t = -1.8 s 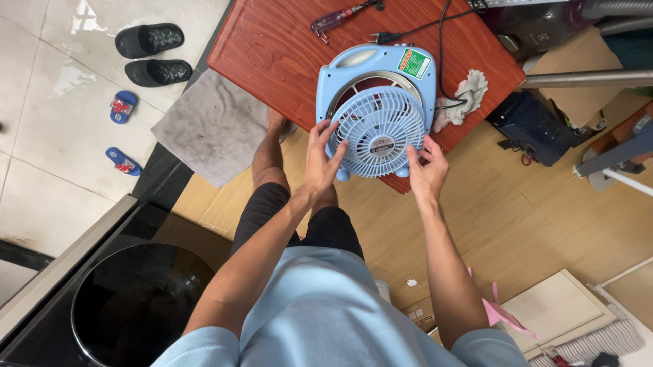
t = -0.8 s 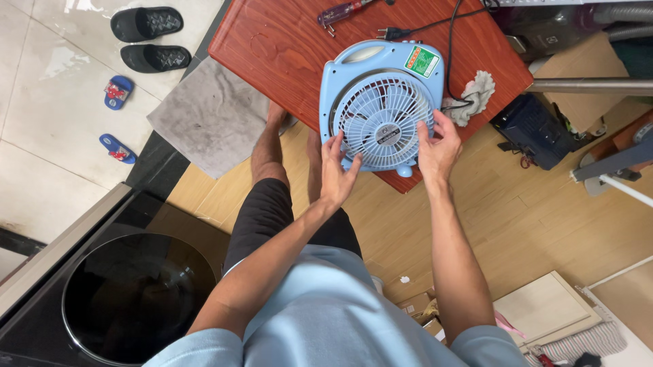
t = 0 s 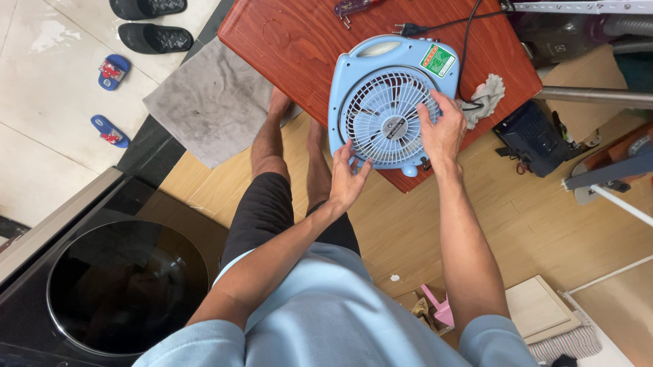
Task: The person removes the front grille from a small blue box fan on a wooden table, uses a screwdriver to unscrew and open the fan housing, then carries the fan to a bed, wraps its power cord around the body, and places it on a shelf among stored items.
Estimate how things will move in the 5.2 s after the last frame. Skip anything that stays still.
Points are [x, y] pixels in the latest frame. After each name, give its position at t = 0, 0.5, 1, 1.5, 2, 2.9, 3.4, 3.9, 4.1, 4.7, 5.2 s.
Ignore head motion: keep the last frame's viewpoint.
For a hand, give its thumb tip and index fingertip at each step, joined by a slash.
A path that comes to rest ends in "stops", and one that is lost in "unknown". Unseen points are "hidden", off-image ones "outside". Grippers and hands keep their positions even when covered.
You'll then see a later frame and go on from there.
round blue fan grille: [392, 122] [397, 122] [411, 121] [408, 119] [406, 120] [405, 119] [403, 116] [401, 117] [401, 117] [395, 116] [385, 115]
left hand: [371, 160]/[349, 138] [360, 156]/[347, 136] [380, 156]/[359, 135] [399, 170]/[383, 156] [383, 128]/[365, 101] [374, 151]/[358, 132] [371, 152]/[355, 128] [370, 150]/[353, 125] [367, 149]/[352, 127] [359, 150]/[348, 126] [349, 145]/[339, 122]
right hand: [420, 106]/[433, 90] [436, 106]/[451, 94] [448, 117]/[461, 108] [427, 91]/[433, 77] [440, 139]/[449, 131] [443, 117]/[455, 110] [438, 118]/[451, 110] [436, 121]/[449, 112] [436, 122]/[448, 113] [427, 120]/[441, 105] [414, 123]/[431, 108]

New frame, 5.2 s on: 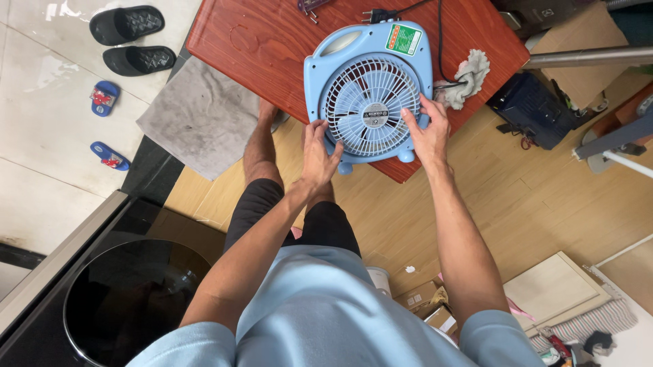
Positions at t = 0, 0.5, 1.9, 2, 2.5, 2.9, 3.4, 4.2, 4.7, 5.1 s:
round blue fan grille: [372, 108] [372, 104] [368, 107] [368, 107] [366, 108] [362, 108] [357, 108] [357, 101] [375, 108] [375, 108]
small blue box fan body: [369, 96] [370, 94] [368, 96] [368, 96] [366, 97] [364, 97] [358, 96] [355, 89] [363, 93] [374, 100]
left hand: [339, 143]/[326, 122] [338, 140]/[324, 116] [336, 137]/[323, 109] [335, 137]/[323, 109] [333, 134]/[321, 106] [329, 134]/[316, 106] [321, 131]/[314, 98] [313, 120]/[305, 84] [315, 107]/[302, 78] [310, 73]/[302, 64]
right hand: [403, 112]/[420, 94] [402, 112]/[420, 95] [397, 122]/[418, 100] [396, 122]/[419, 100] [392, 124]/[416, 100] [401, 115]/[410, 97] [395, 111]/[401, 96] [387, 100]/[398, 88] [404, 99]/[413, 89] [409, 55]/[412, 51]

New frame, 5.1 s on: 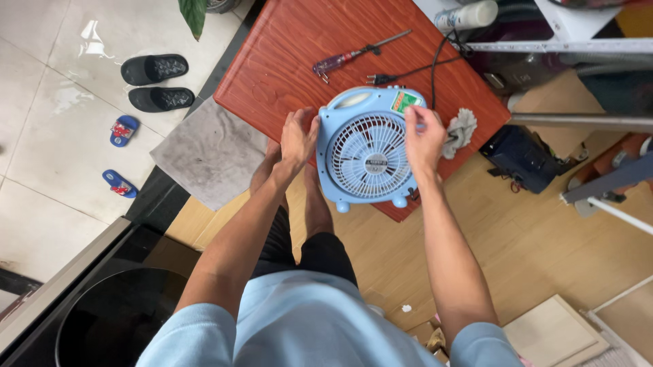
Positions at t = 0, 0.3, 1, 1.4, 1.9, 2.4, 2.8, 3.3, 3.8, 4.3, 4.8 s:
purple-handled screwdriver: [361, 52] [364, 61] [398, 66] [414, 152] [379, 187] [391, 194] [393, 190] [397, 189] [401, 196] [410, 206] [416, 181]
small metal screw: hidden hidden [328, 96] [333, 100] [339, 107] [348, 115] [347, 106] [356, 110] [367, 122] [378, 140] hidden
left hand: [318, 118]/[310, 109] [316, 96]/[314, 98] [330, 90]/[325, 97] [312, 97]/[307, 102] [306, 118]/[312, 116] [331, 98]/[339, 100] [339, 98]/[347, 100] [349, 100]/[358, 102] [364, 114]/[368, 121] [384, 138]/[379, 132] [412, 143]/[401, 126]
right hand: [409, 108]/[412, 105] [351, 54]/[351, 54] [380, 58]/[387, 62] [399, 162]/[410, 158] [383, 213]/[389, 196] [397, 223]/[410, 210] [397, 218]/[410, 205] [400, 216]/[413, 201] [407, 221]/[416, 213] [414, 223]/[422, 224] [418, 196]/[425, 195]

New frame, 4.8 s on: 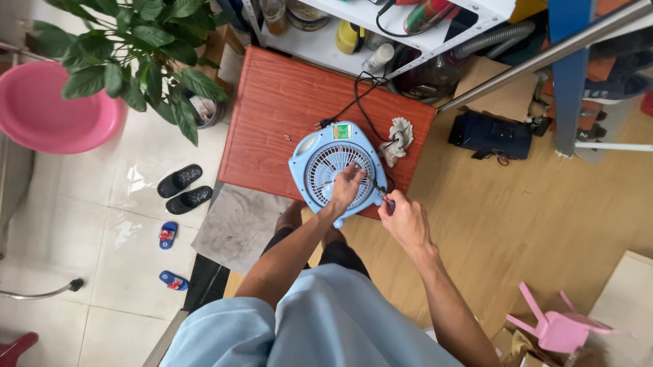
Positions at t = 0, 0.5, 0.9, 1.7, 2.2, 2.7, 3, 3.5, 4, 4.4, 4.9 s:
purple-handled screwdriver: [379, 190] [371, 181] [372, 182] [373, 181] [374, 176] [373, 168] [371, 167] [370, 164] [370, 165] [370, 162] [373, 152]
left hand: [368, 164]/[358, 155] [364, 160]/[357, 155] [361, 160]/[354, 156] [361, 162]/[352, 157] [362, 158]/[353, 153] [362, 158]/[354, 154] [362, 160]/[355, 155] [361, 159]/[356, 155] [363, 160]/[358, 156] [363, 199]/[354, 169] [359, 209]/[357, 171]
right hand: [382, 200]/[389, 197] [374, 189]/[379, 187] [374, 188]/[378, 186] [375, 185]/[380, 183] [376, 179]/[380, 177] [374, 176]/[378, 173] [373, 174]/[377, 170] [372, 170]/[376, 165] [371, 171]/[375, 166] [371, 168]/[374, 165] [376, 150]/[382, 152]

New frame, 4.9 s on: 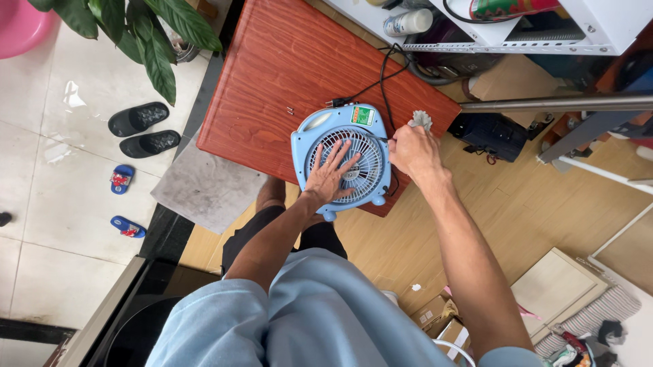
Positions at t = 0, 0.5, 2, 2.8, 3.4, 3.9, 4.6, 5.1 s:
purple-handled screwdriver: [388, 143] [392, 146] [386, 157] [391, 148] [393, 141] stops
right hand: [392, 142]/[397, 145] [400, 154]/[400, 144] [387, 179]/[393, 166] [397, 164]/[402, 150] [402, 152]/[393, 137] [395, 147]/[399, 131] [395, 143]/[406, 128] [396, 147]/[404, 124]

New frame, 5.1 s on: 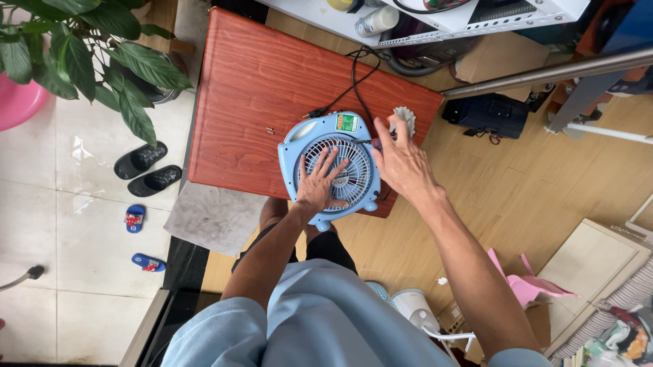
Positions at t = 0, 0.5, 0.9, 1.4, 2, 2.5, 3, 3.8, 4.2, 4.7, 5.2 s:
left hand: [347, 211]/[347, 159] [346, 211]/[347, 159] [347, 212]/[347, 159] [345, 211]/[346, 159] [344, 210]/[345, 158] [345, 210]/[346, 158] [345, 210]/[346, 158] [344, 209]/[347, 157] [345, 208]/[348, 157] [344, 209]/[347, 157] [334, 201]/[322, 164]
right hand: [377, 149]/[381, 126] [379, 145]/[379, 125] [381, 148]/[379, 134] [380, 148]/[380, 138] [377, 143]/[377, 135] [381, 153]/[379, 144] [381, 158]/[378, 149] [390, 156]/[387, 144] [392, 134]/[391, 140] [383, 147]/[382, 141] [386, 151]/[391, 140]

